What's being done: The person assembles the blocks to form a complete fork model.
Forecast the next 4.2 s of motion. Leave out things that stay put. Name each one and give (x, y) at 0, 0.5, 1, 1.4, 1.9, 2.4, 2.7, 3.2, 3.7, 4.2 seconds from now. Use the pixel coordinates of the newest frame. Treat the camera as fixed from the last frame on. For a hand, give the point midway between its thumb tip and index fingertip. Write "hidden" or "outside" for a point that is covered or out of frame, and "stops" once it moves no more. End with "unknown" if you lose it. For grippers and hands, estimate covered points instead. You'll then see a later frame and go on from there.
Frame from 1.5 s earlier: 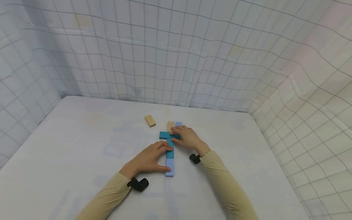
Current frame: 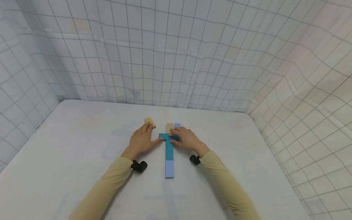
light tan wooden block: (150, 123) (156, 124) (159, 126) stops
left hand: (152, 132) (156, 134) (158, 136) stops

